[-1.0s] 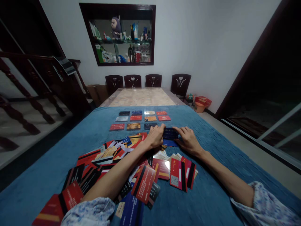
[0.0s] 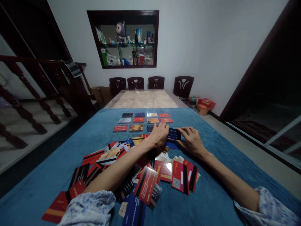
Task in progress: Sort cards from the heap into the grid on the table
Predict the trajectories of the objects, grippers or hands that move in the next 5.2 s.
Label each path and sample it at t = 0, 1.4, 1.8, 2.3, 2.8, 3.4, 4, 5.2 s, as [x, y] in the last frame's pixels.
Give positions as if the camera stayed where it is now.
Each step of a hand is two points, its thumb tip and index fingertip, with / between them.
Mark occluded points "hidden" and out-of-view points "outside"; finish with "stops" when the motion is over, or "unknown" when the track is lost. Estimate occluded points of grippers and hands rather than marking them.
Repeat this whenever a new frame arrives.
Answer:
dark blue card: [174, 134] [148, 118] [141, 113] [140, 112] stops
left hand: [165, 136]/[168, 130] [142, 123]/[144, 117] [137, 117]/[139, 113] [135, 116]/[137, 114] [136, 118]/[137, 116] [135, 118]/[137, 117] [136, 118]/[138, 116] [137, 120]/[139, 122]
right hand: [177, 138]/[176, 129] [153, 123]/[152, 116] [147, 117]/[146, 112] [145, 116]/[144, 112] [144, 117]/[143, 114] [146, 117]/[143, 115] [145, 117]/[143, 115] [151, 119]/[150, 121]

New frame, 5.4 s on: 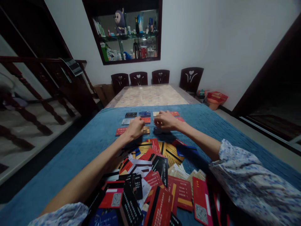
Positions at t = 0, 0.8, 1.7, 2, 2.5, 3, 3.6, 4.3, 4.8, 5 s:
black card: [160, 168] [160, 168] [159, 163] [159, 162] [159, 155] [159, 149] [158, 145] [159, 139] [155, 140] [155, 141]
left hand: [142, 127]/[144, 128] [156, 158]/[154, 148] [158, 146]/[154, 142] [152, 148]/[151, 149] [159, 162]/[156, 156] [150, 152]/[152, 157] [147, 146]/[153, 148] [147, 143]/[153, 142] [154, 143]/[157, 142] [154, 144]/[156, 144]
right hand: [159, 125]/[157, 126] [161, 146]/[160, 145] [165, 159]/[158, 153] [167, 158]/[156, 153] [168, 156]/[157, 150] [167, 148]/[161, 150] [167, 145]/[164, 147] [162, 135]/[159, 134] [158, 142]/[156, 142] [157, 144]/[156, 143]

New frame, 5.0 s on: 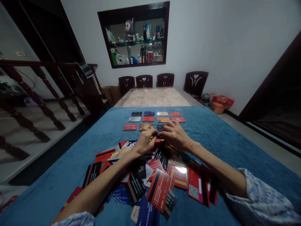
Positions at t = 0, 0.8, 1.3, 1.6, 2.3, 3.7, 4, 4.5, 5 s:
black card: [158, 134] [156, 136] [156, 135] [156, 134] [157, 131] [139, 119] [137, 116] [136, 112] [137, 113]
left hand: [157, 137]/[159, 137] [145, 138]/[152, 135] [146, 136]/[151, 133] [147, 135]/[152, 132] [149, 137]/[155, 127] [134, 125]/[137, 119] [131, 121]/[135, 116] [131, 116]/[134, 113] [132, 116]/[135, 115]
right hand: [160, 136]/[159, 137] [165, 136]/[158, 132] [163, 137]/[158, 131] [162, 137]/[158, 130] [163, 135]/[161, 127] [144, 124]/[144, 118] [142, 120]/[142, 115] [140, 115]/[140, 112] [141, 116]/[141, 113]

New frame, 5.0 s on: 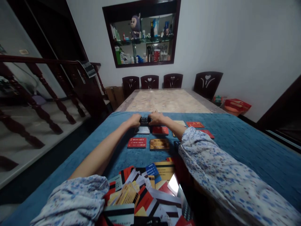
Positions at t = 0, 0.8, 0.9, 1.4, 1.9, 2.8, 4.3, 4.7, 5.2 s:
blue card with white text: [152, 171] [152, 171] [152, 171] [152, 171] [152, 171] [152, 171] [152, 171] [161, 168] [161, 171]
left hand: [137, 124]/[141, 122] [138, 125]/[142, 124] [138, 125]/[141, 123] [136, 123]/[139, 119] [138, 125]/[139, 127] [139, 148]/[142, 150] [157, 155]/[156, 160] [158, 156]/[158, 159] [154, 170]/[156, 164]
right hand: [150, 124]/[149, 120] [151, 125]/[149, 122] [151, 125]/[149, 122] [150, 123]/[148, 119] [155, 127]/[154, 128] [159, 154]/[158, 154] [167, 173]/[157, 159] [164, 176]/[159, 162] [167, 175]/[165, 166]

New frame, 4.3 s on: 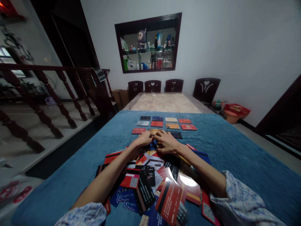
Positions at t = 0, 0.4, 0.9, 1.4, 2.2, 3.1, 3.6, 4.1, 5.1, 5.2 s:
blue card with white text: [153, 144] [154, 144] [154, 145] [155, 144] [153, 138] [155, 133] [159, 128] [159, 121] [158, 115] [158, 116]
left hand: [153, 139]/[152, 142] [154, 140]/[153, 142] [150, 146]/[152, 144] [151, 149]/[154, 144] [146, 139]/[152, 139] [147, 134]/[153, 132] [150, 130]/[157, 125] [152, 125]/[156, 117] [153, 119]/[155, 116] [154, 120]/[155, 117]
right hand: [158, 149]/[153, 141] [156, 151]/[154, 143] [158, 149]/[158, 145] [161, 146]/[159, 143] [163, 138]/[156, 134] [161, 138]/[157, 130] [166, 131]/[162, 123] [163, 125]/[162, 117] [162, 120]/[161, 115] [163, 120]/[161, 116]

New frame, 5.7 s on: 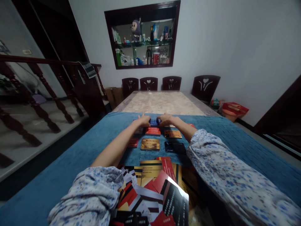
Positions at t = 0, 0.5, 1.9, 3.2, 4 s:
left hand: [149, 127]/[151, 123] [149, 127]/[149, 125] [142, 133]/[145, 133] [144, 174]/[143, 176] [147, 170]/[145, 174]
right hand: [160, 126]/[157, 122] [160, 128]/[158, 124] [162, 131]/[160, 133] [160, 171]/[156, 166] [156, 171]/[158, 163]

